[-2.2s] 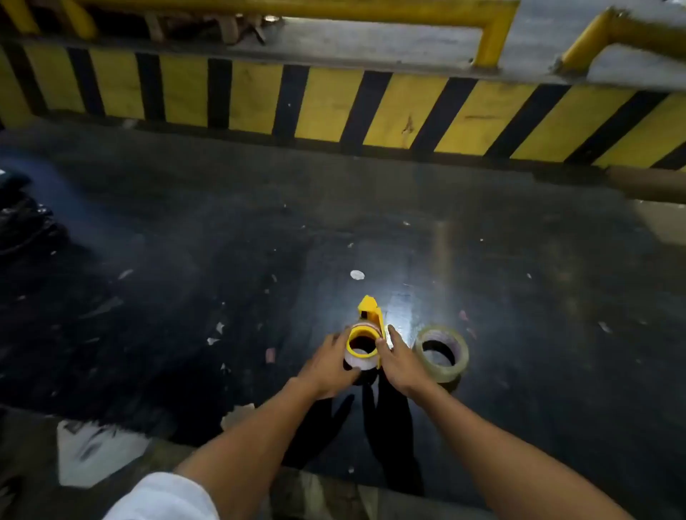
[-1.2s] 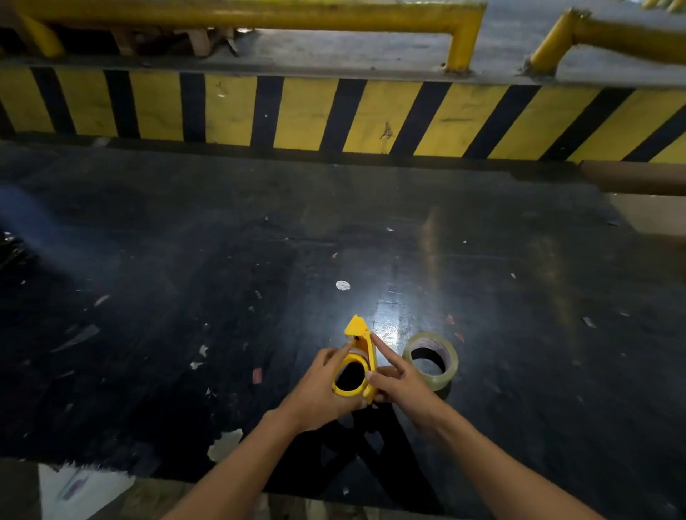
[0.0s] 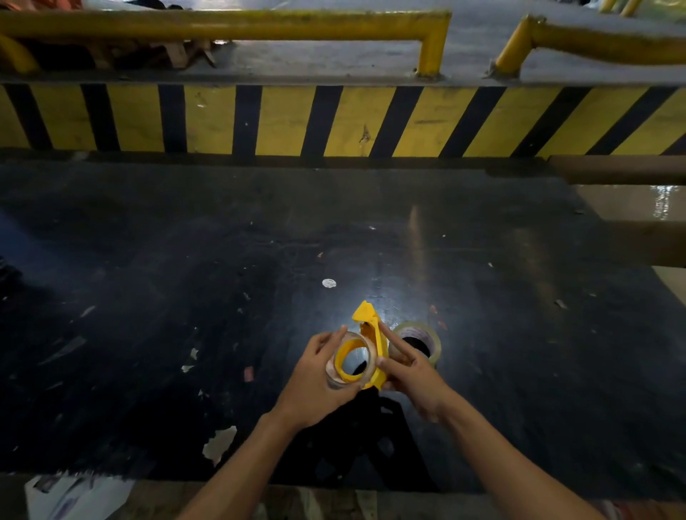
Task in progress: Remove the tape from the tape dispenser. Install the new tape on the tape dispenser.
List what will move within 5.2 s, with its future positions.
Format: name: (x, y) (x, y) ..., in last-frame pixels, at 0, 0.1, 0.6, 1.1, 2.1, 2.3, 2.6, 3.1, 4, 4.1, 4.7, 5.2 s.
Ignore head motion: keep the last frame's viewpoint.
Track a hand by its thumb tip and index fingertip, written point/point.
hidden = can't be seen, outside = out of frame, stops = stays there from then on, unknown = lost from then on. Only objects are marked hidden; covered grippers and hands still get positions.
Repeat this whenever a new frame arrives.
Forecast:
yellow tape dispenser: (369, 345) (377, 348) (422, 344) (459, 354) (495, 384) (482, 363) (454, 346) (430, 337) (427, 321) stops
empty tape roll core: (350, 359) (342, 348) (307, 357) (306, 354) (306, 348) stops
full clear tape roll: (415, 344) (415, 344) (415, 344) (415, 344) (430, 345) (442, 339) (412, 325) (382, 312) (415, 333) stops
left hand: (363, 381)/(343, 322) (353, 370)/(327, 317) (328, 365)/(299, 332) (346, 348)/(320, 310) (444, 363)/(433, 330) (456, 362)/(450, 330) (433, 349)/(413, 300) (409, 327)/(377, 280) (399, 317)/(385, 282) (386, 313)/(379, 280) (424, 360)/(403, 287) (421, 373)/(419, 302)
right hand: (375, 361)/(376, 324) (385, 359)/(386, 323) (429, 352)/(433, 319) (465, 353)/(470, 330) (497, 371)/(501, 355) (485, 365)/(490, 345) (456, 356)/(463, 333) (435, 347)/(443, 325) (438, 336)/(441, 310) (437, 334)/(440, 309) (433, 336)/(434, 310) (435, 339)/(434, 312)

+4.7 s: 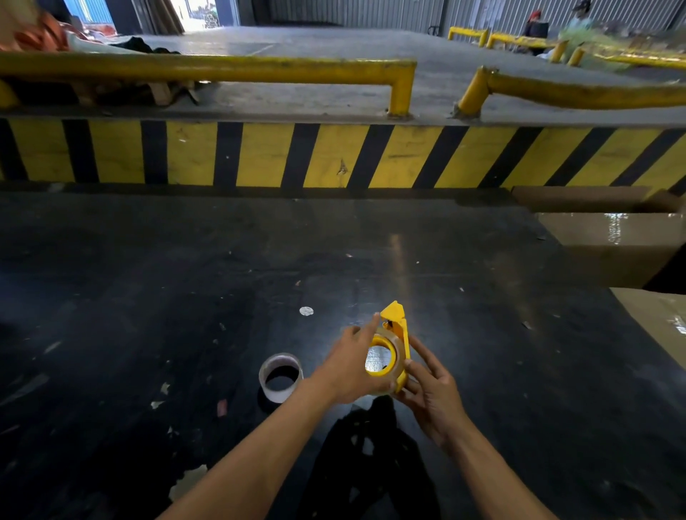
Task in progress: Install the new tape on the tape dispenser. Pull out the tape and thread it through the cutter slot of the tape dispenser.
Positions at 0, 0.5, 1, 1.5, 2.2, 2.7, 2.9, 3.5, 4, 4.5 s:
yellow tape dispenser: (391, 347) (393, 349) (391, 336) (410, 317) (381, 320) (370, 323) (370, 325) (383, 332) (390, 330) (396, 332)
full clear tape roll: (378, 359) (382, 362) (380, 348) (395, 322) (376, 335) (376, 347) (376, 350) (388, 358) (395, 356) (398, 359)
left hand: (395, 385)/(374, 313) (393, 399)/(389, 327) (399, 373)/(367, 308) (379, 327)/(365, 271) (395, 343)/(379, 293) (393, 363)/(358, 288) (395, 365)/(360, 289) (405, 360)/(372, 295) (410, 362)/(381, 294) (416, 366)/(388, 295)
right hand: (403, 361)/(404, 335) (405, 364)/(404, 337) (404, 350)/(404, 326) (407, 332)/(413, 314) (389, 342)/(389, 323) (368, 337)/(366, 310) (377, 313)/(375, 308) (396, 276)/(399, 290) (405, 276)/(409, 289) (402, 265)/(403, 277)

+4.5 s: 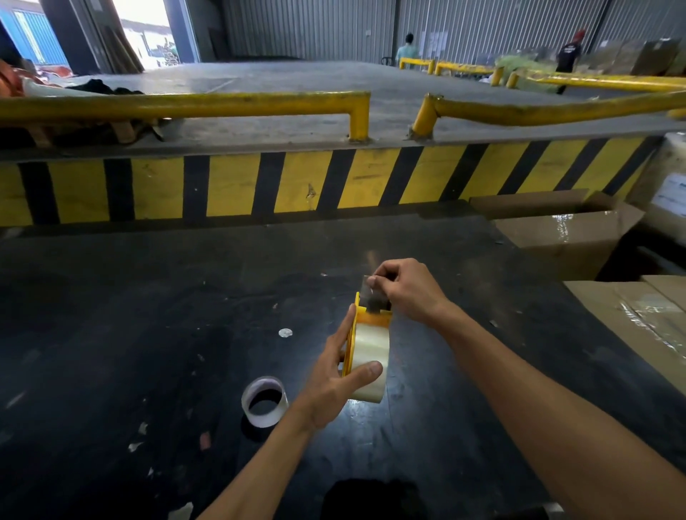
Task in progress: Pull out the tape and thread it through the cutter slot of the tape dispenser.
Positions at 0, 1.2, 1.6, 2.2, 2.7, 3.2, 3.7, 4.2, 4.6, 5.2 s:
yellow tape dispenser: (368, 339) (364, 350) (364, 345) (350, 300) (345, 317) (328, 327) (347, 346) (351, 365) stops
full clear tape roll: (370, 362) (369, 377) (366, 373) (338, 318) (339, 341) (332, 369) hidden hidden hidden hidden
left hand: (387, 367)/(358, 306) (382, 389)/(360, 315) (380, 387)/(353, 311) (315, 313)/(293, 279) (339, 322)/(327, 288) (326, 337)/(310, 300) (340, 363)/(333, 318) (357, 379)/(336, 330) (353, 377)/(334, 328) (350, 377)/(337, 333)
right hand: (368, 277)/(370, 288) (370, 297)/(371, 310) (385, 287)/(371, 290) (363, 312)/(356, 289) (348, 336)/(361, 297) (343, 363)/(339, 323) (366, 281)/(348, 325) (355, 276)/(354, 286) (359, 301)/(364, 335) (356, 298)/(355, 306)

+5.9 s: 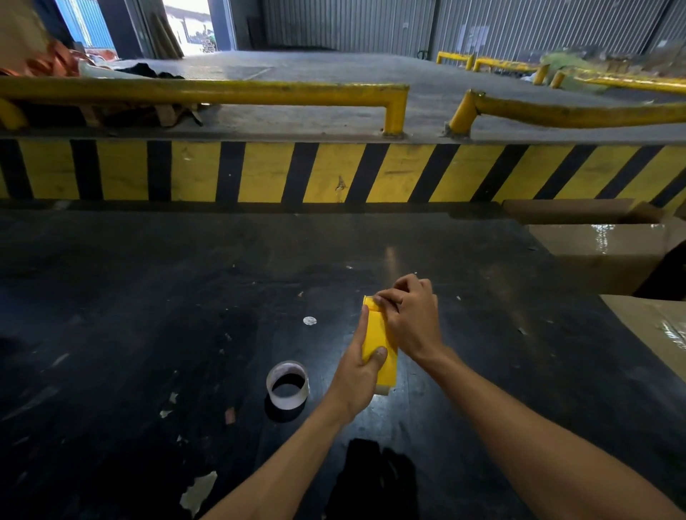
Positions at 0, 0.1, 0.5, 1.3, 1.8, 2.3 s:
yellow tape dispenser: (379, 343) (376, 339) (368, 330) (385, 359) (380, 390) (378, 391)
full clear tape roll: (382, 386) (380, 382) (341, 348) (374, 370) (372, 400) (371, 400)
left hand: (381, 347)/(363, 304) (378, 344)/(353, 301) (371, 360)/(342, 304) (377, 379)/(355, 327) (385, 426)/(360, 370) (371, 403)/(357, 376)
right hand: (381, 298)/(377, 296) (376, 302)/(372, 296) (360, 326)/(378, 300) (394, 364)/(398, 327) (383, 389)/(389, 360) (380, 377)/(389, 363)

